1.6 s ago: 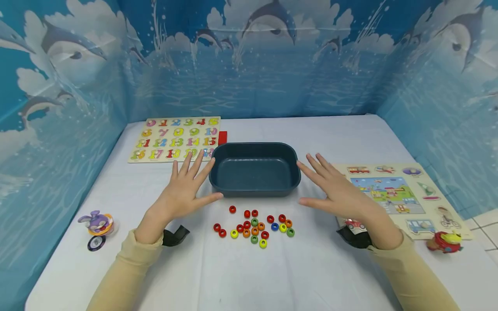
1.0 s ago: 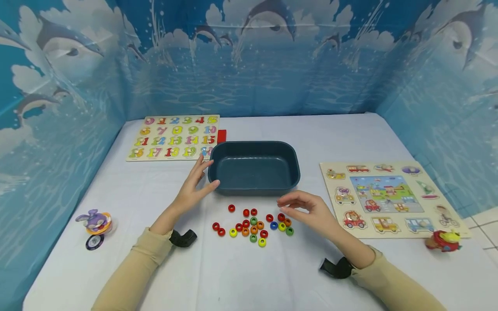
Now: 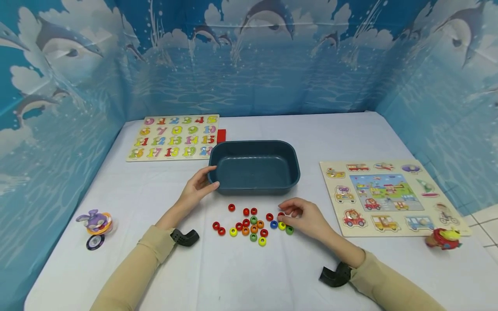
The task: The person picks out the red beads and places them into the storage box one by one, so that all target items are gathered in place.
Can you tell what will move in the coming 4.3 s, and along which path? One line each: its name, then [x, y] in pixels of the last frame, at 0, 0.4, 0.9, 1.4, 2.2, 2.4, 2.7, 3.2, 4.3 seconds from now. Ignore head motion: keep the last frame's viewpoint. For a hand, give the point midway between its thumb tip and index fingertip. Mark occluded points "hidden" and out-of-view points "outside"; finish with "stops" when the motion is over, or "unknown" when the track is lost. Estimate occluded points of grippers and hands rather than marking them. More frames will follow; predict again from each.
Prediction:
red bead: [281, 216] [283, 212] [260, 156] [221, 157] [226, 165] stops
right hand: [287, 213] [288, 213] [267, 157] [228, 157] [231, 161] [232, 152] [249, 172] [270, 211] [272, 208]

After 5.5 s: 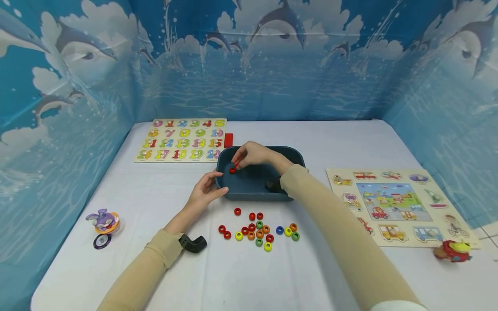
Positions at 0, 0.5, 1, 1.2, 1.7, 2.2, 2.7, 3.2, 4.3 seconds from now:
red bead: [260, 216] [260, 216] [260, 216] [260, 216] [260, 216] [260, 215] [261, 213] [256, 161] [244, 168]
right hand: [243, 165] [244, 169] [248, 149] [258, 153] [268, 210] [266, 214] [266, 215] [263, 162] [251, 169]

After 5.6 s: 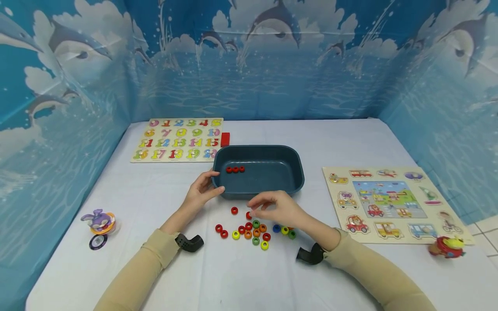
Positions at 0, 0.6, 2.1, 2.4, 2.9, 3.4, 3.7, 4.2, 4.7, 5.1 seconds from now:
red bead: [248, 215] [249, 215] [247, 155] [248, 160] [249, 168] stops
right hand: [258, 210] [253, 216] [252, 155] [253, 162] [253, 168] [254, 155] [269, 194] [273, 236] stops

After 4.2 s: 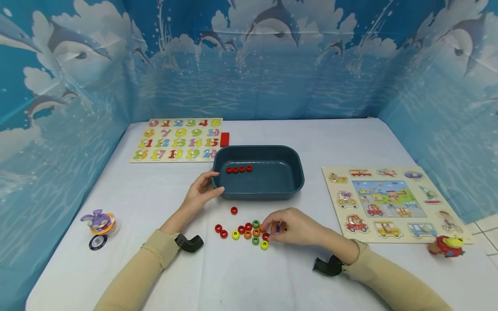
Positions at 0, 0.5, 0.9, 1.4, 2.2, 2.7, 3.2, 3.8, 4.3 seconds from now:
red bead: [265, 236] [266, 235] [266, 233] [255, 170] [253, 164] [255, 168] stops
right hand: [272, 235] [272, 237] [272, 233] [263, 172] [261, 165] [260, 167] [256, 149] [250, 212] [251, 223]

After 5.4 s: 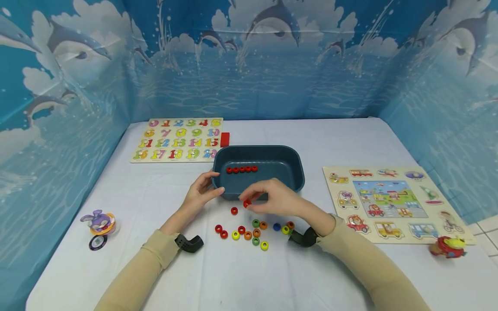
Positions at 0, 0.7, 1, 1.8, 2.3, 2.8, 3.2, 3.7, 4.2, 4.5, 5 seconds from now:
red bead: [247, 203] [230, 160] [230, 172] [229, 180] stops
red bead: [234, 211] [234, 211] [234, 211] [234, 211] [234, 211] [234, 211] [234, 210] [234, 214] [229, 218] [229, 218] [234, 187]
right hand: [251, 205] [235, 157] [235, 168] [233, 174] [242, 174] [240, 211] [240, 212] [241, 214] [237, 218] [236, 220] [239, 191]

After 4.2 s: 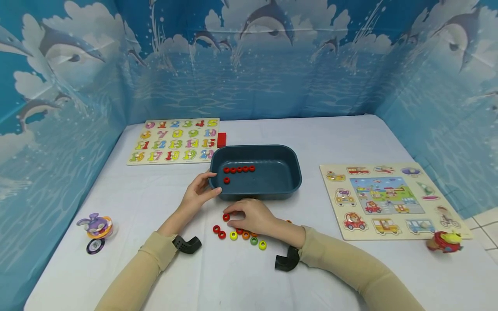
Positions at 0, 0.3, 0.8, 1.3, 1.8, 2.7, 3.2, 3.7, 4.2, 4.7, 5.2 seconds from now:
red bead: [226, 218] [226, 218] [231, 187] [230, 167] [232, 178] stops
red bead: [240, 231] [240, 231] [240, 231] [240, 231] [240, 231] [240, 231] [240, 231] [239, 230] [240, 223] [238, 168] [238, 174]
right hand: [234, 218] [234, 220] [235, 190] [236, 167] [239, 178] [242, 192] [244, 232] [244, 234] [245, 226] [244, 170] [244, 175]

